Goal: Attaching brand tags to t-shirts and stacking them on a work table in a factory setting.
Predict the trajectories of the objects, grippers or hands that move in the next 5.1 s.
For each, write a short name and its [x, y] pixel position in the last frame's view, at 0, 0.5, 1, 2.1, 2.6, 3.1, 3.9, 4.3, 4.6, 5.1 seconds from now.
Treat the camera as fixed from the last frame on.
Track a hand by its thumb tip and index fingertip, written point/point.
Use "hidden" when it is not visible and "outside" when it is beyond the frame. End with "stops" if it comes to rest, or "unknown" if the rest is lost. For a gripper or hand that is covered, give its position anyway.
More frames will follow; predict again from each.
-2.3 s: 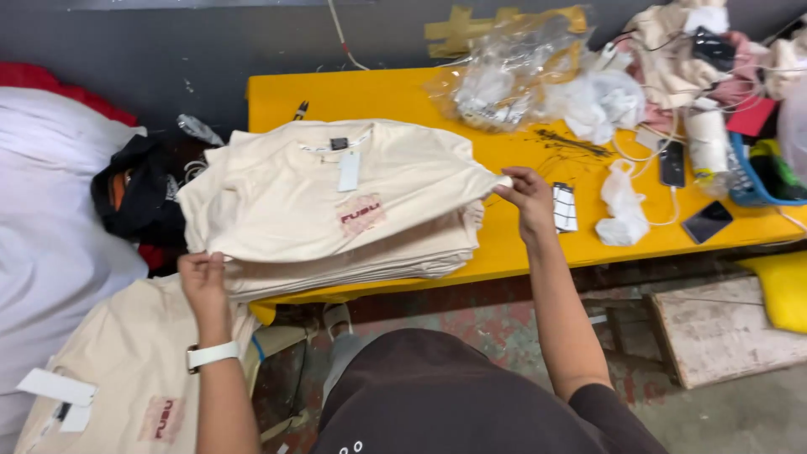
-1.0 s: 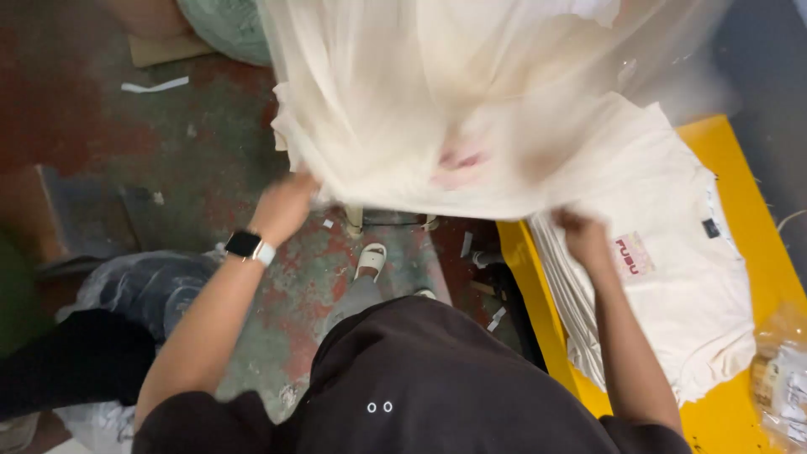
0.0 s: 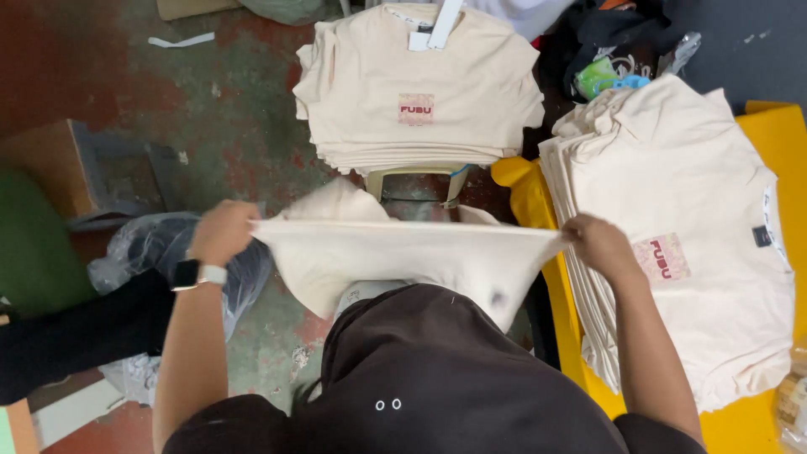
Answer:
cream FUBU t-shirt: [403, 259] [436, 14] [445, 68] stops
long black-and-white hang tag: hidden hidden hidden hidden hidden hidden outside [697, 448] [734, 431] [729, 426]
small FUBU barcode tag: hidden hidden hidden hidden outside outside [699, 443] [720, 445] [757, 425] [753, 428]
left hand: [253, 227]/[260, 225] outside [326, 173]/[328, 177] [625, 211]/[637, 201] [686, 433]/[688, 431] outside/[678, 453] [697, 444]/[695, 437] [721, 443]/[715, 436] [756, 433]/[765, 422] [748, 431]/[774, 430]
right hand: [569, 239]/[565, 236] outside [510, 177]/[510, 178] outside outside outside outside outside [692, 430]/[698, 428] outside

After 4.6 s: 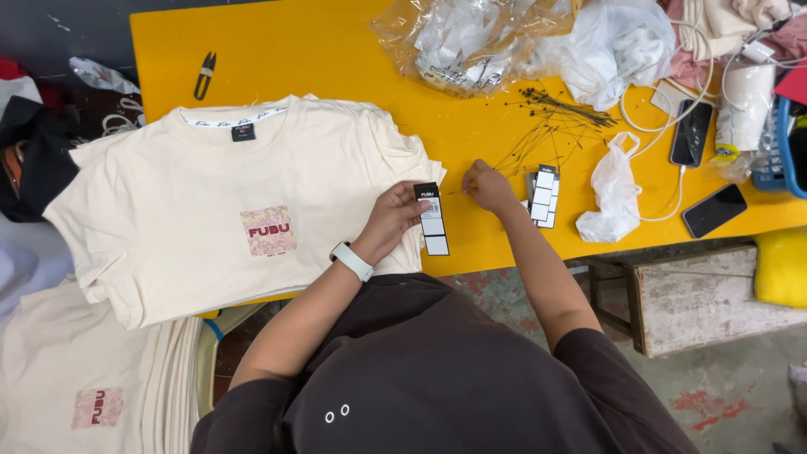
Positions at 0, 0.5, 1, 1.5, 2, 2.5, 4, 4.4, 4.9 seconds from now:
long black-and-white hang tag: [431, 222] [418, 240] [280, 261] outside outside outside [7, 167] [54, 171] [33, 192]
small FUBU barcode tag: [427, 198] [428, 206] [376, 196] [284, 205] [220, 202] hidden [251, 179] [263, 177] [242, 173]
thin black tag string: hidden [517, 137] [97, 315] outside outside outside outside outside outside
left hand: [433, 205]/[427, 185] [431, 210]/[431, 186] [377, 198]/[373, 180] [287, 208]/[280, 189] [223, 210]/[217, 193] [221, 205]/[229, 204] [245, 204]/[250, 206] [269, 201]/[263, 208] [262, 183]/[264, 185]
right hand: [467, 190]/[466, 184] [524, 124]/[520, 119] [403, 184]/[400, 180] [294, 200]/[291, 204] [234, 198]/[232, 199] [257, 193]/[248, 188] [248, 134]/[234, 115] [260, 141]/[250, 127] [227, 134]/[223, 128]

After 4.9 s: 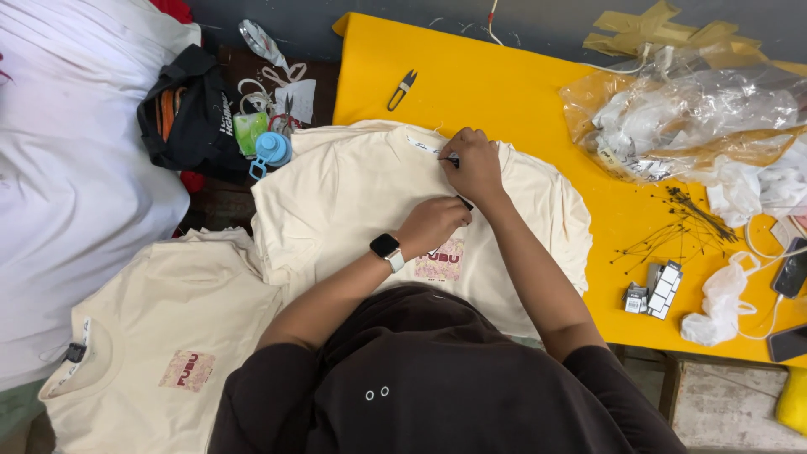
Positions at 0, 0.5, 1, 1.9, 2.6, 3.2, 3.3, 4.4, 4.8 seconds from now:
black thread snips: [402, 90] [402, 90] [402, 90] [405, 83] [453, 132] [451, 145] stops
long black-and-white hang tag: [448, 230] [431, 210] [428, 210] [432, 172] stops
thin black tag string: [454, 173] [439, 166] [439, 178] [461, 187] stops
left hand: [467, 218]/[467, 219] [435, 173]/[435, 168] [436, 178]/[435, 174] [407, 91]/[391, 77] [446, 143]/[445, 125] [448, 172]/[443, 140] [448, 171]/[442, 141] [447, 172]/[442, 141] [452, 164]/[443, 140]
right hand: [446, 163]/[446, 157] [444, 162]/[442, 153] [442, 169]/[442, 170] [464, 157]/[460, 149] [474, 154]/[474, 157] [461, 156]/[464, 161] [463, 153]/[466, 158] [469, 164]/[476, 164] [472, 157]/[471, 160]

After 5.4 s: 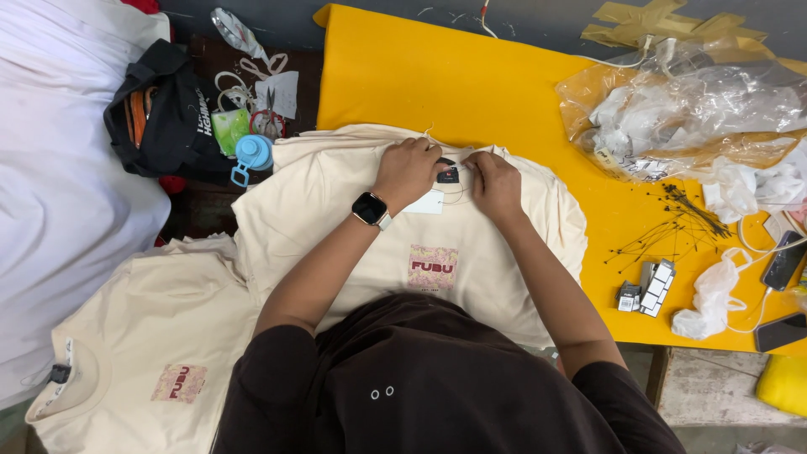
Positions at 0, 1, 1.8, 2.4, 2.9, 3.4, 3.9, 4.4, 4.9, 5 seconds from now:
black thread snips: [441, 160] [442, 151] [437, 148] [437, 149] [436, 151] [444, 161] [408, 105] [399, 101] stops
left hand: [444, 166]/[436, 158] [443, 155]/[435, 151] [438, 152]/[428, 148] [438, 155]/[428, 150] [438, 157]/[428, 151] [444, 167]/[441, 155] [408, 111]/[401, 95] [356, 158]/[361, 148] [302, 338]/[286, 338] [313, 326]/[294, 323]
right hand: [469, 162]/[467, 164] [468, 166]/[468, 165] [462, 170]/[466, 169] [471, 161]/[467, 164] [474, 162]/[472, 160] [465, 162]/[465, 165] [542, 231]/[531, 244] [558, 326]/[564, 335] [566, 315]/[571, 315] [556, 320]/[563, 317]

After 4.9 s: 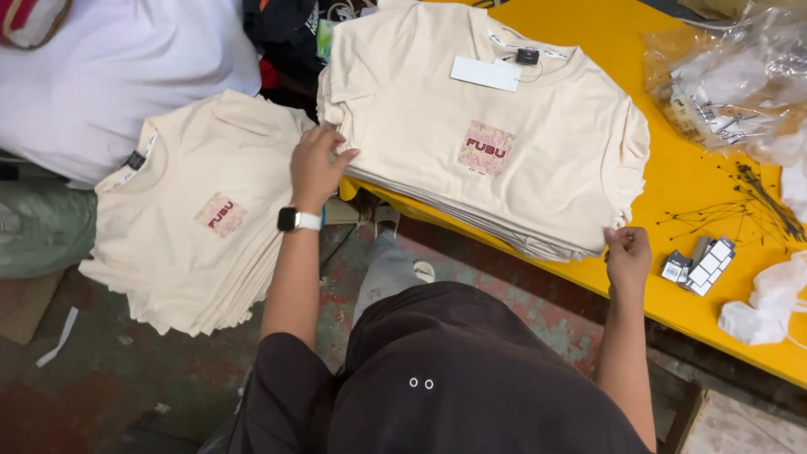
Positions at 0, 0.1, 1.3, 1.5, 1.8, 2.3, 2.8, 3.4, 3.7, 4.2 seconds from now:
cream FUBU t-shirt: [485, 126] [487, 127] [165, 213] [257, 267] [318, 345] [104, 171] [217, 179] stops
black-and-white FUBU hang tags: hidden hidden hidden hidden hidden hidden hidden hidden [684, 264] [715, 261]
left hand: [356, 151]/[343, 144] [367, 152]/[351, 147] outside outside/[171, 440] outside outside [249, 309]/[247, 312] [372, 167]/[367, 151] [448, 173]/[435, 166] [667, 254]/[654, 247]
right hand: [610, 230]/[616, 234] [598, 234]/[606, 236] [394, 10]/[352, 4] [375, 188]/[364, 189] [384, 218]/[367, 219] [188, 10]/[169, 26] [348, 225]/[344, 221] [547, 241]/[563, 222] [660, 267]/[676, 269] [704, 266]/[700, 275]

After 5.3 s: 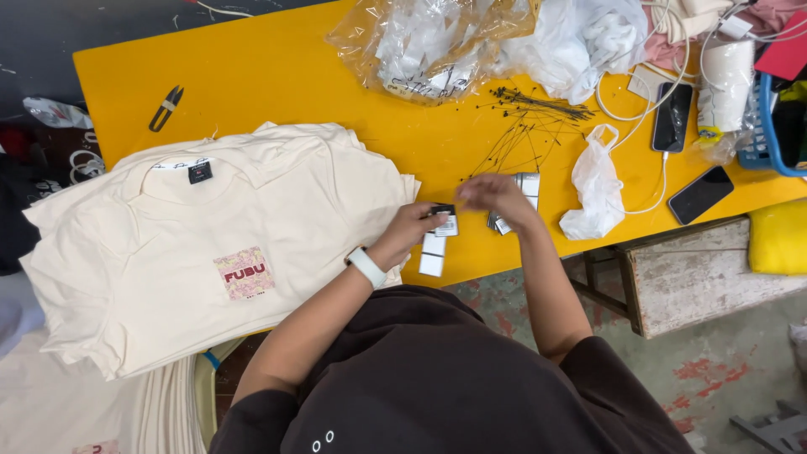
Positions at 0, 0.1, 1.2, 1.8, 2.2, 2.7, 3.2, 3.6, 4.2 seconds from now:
black-and-white FUBU hang tags: [436, 240] [424, 243] [402, 272] [252, 303] [155, 311] [125, 288] [154, 263] [130, 271] [208, 249]
thin black tag string: hidden hidden [487, 203] [257, 227] [142, 302] [128, 282] [170, 265] [201, 236] [213, 174]
left hand: [452, 219]/[451, 213] [438, 220]/[435, 213] [407, 256]/[407, 235] [259, 285]/[249, 263] [148, 291]/[128, 276] [126, 286]/[110, 276] [150, 277]/[156, 277] [181, 267]/[187, 263] [181, 183]/[184, 182]
right hand: [474, 193]/[469, 185] [496, 169]/[491, 158] [486, 204]/[487, 196] [258, 230]/[257, 222] [145, 299]/[143, 298] [131, 281]/[133, 286] [185, 264]/[175, 248] [217, 233]/[213, 232] [219, 170]/[203, 156]

